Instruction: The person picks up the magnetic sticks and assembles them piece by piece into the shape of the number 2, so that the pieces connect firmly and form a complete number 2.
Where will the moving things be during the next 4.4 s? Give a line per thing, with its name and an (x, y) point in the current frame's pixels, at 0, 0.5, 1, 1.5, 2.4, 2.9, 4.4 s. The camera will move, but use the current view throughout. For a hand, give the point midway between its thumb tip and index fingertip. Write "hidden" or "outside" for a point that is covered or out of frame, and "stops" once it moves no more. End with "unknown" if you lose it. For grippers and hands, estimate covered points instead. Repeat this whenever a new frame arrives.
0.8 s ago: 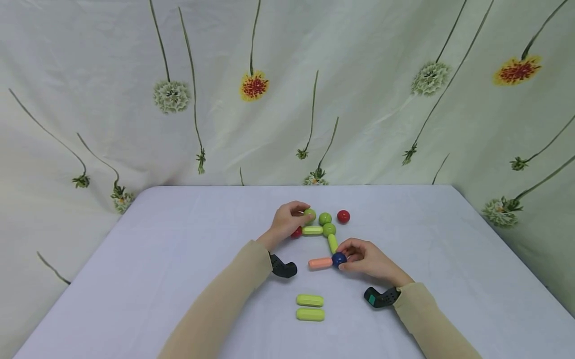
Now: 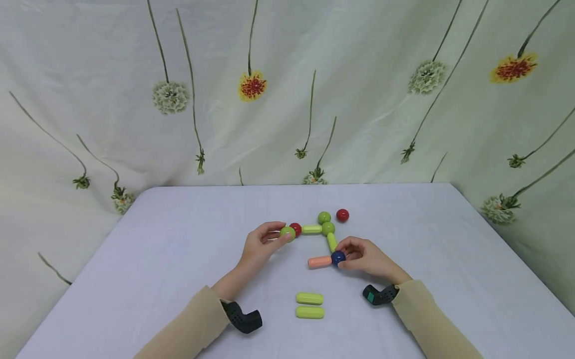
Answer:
green magnetic ball: (287, 234) (288, 249) (291, 256) (294, 260) (297, 263) stops
left hand: (277, 229) (278, 245) (281, 252) (284, 258) (288, 262) (288, 261) (286, 256)

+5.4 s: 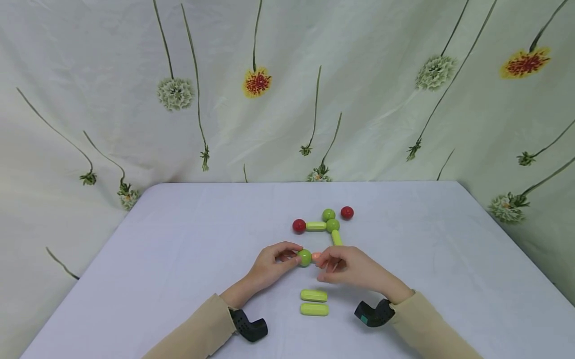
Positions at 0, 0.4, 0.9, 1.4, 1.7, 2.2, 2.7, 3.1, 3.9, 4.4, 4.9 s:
lime green magnetic stick: (314, 295) (314, 295) (314, 295) (312, 293) (311, 288) (312, 283) (312, 279) (312, 278) (307, 278) stops
right hand: (306, 273) (303, 291) (301, 295) (299, 290) (298, 284) (299, 278) (301, 274) (300, 273) (298, 273) (296, 273) (309, 254)

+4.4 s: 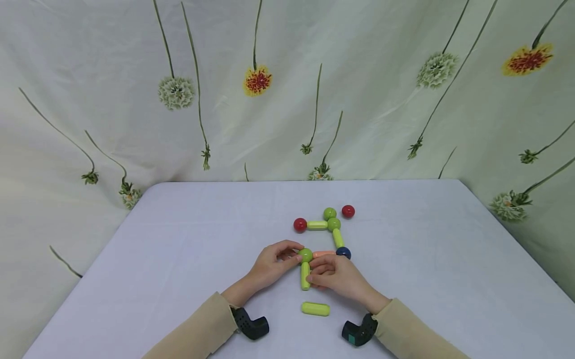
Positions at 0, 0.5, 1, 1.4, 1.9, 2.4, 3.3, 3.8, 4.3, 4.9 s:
red magnetic ball: (348, 211) (348, 211) (348, 211) (348, 211) (348, 211) (348, 212) (346, 222) (334, 246) (323, 273) (317, 286)
right hand: (297, 272) (310, 253) (337, 229) (344, 219) (340, 209) (336, 210) (333, 219) (321, 247) (310, 272) (306, 286)

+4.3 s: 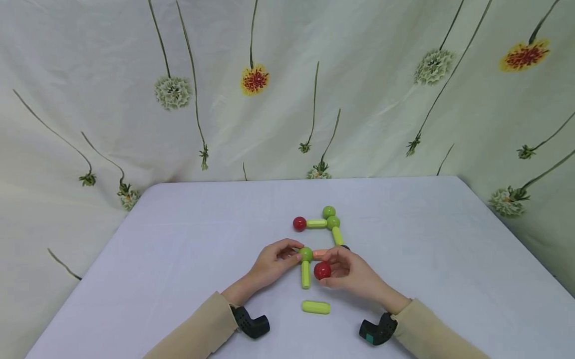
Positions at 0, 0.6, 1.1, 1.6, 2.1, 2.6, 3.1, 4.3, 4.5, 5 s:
red magnetic ball: (323, 271) (317, 285) (316, 290) (312, 293) (311, 295) stops
lime green magnetic stick: (316, 307) (316, 307) (316, 307) (316, 310) (316, 312) (314, 311) (315, 311) (336, 305) (337, 301) (337, 296)
right hand: (310, 270) (305, 285) (303, 290) (300, 293) (299, 294) (297, 292) (303, 298) (325, 307) (326, 303) (326, 297)

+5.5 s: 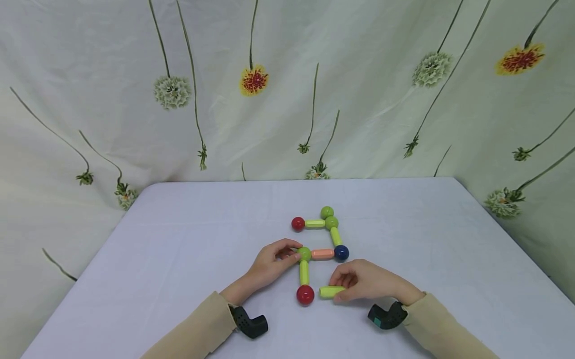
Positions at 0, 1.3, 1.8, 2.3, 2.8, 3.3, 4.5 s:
left hand: (291, 251) (288, 250) (284, 252) (287, 265) (294, 288) (299, 294) (295, 291)
right hand: (322, 293) (317, 294) (321, 284) (330, 250) (327, 219) (321, 204) (318, 208)

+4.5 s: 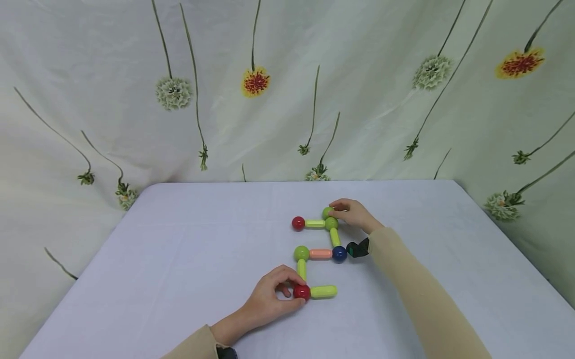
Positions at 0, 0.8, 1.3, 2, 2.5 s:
green magnetic ball: (329, 213) (346, 214) (351, 230) (352, 271) (350, 285)
right hand: (318, 209) (335, 211) (340, 227) (341, 266) (339, 279)

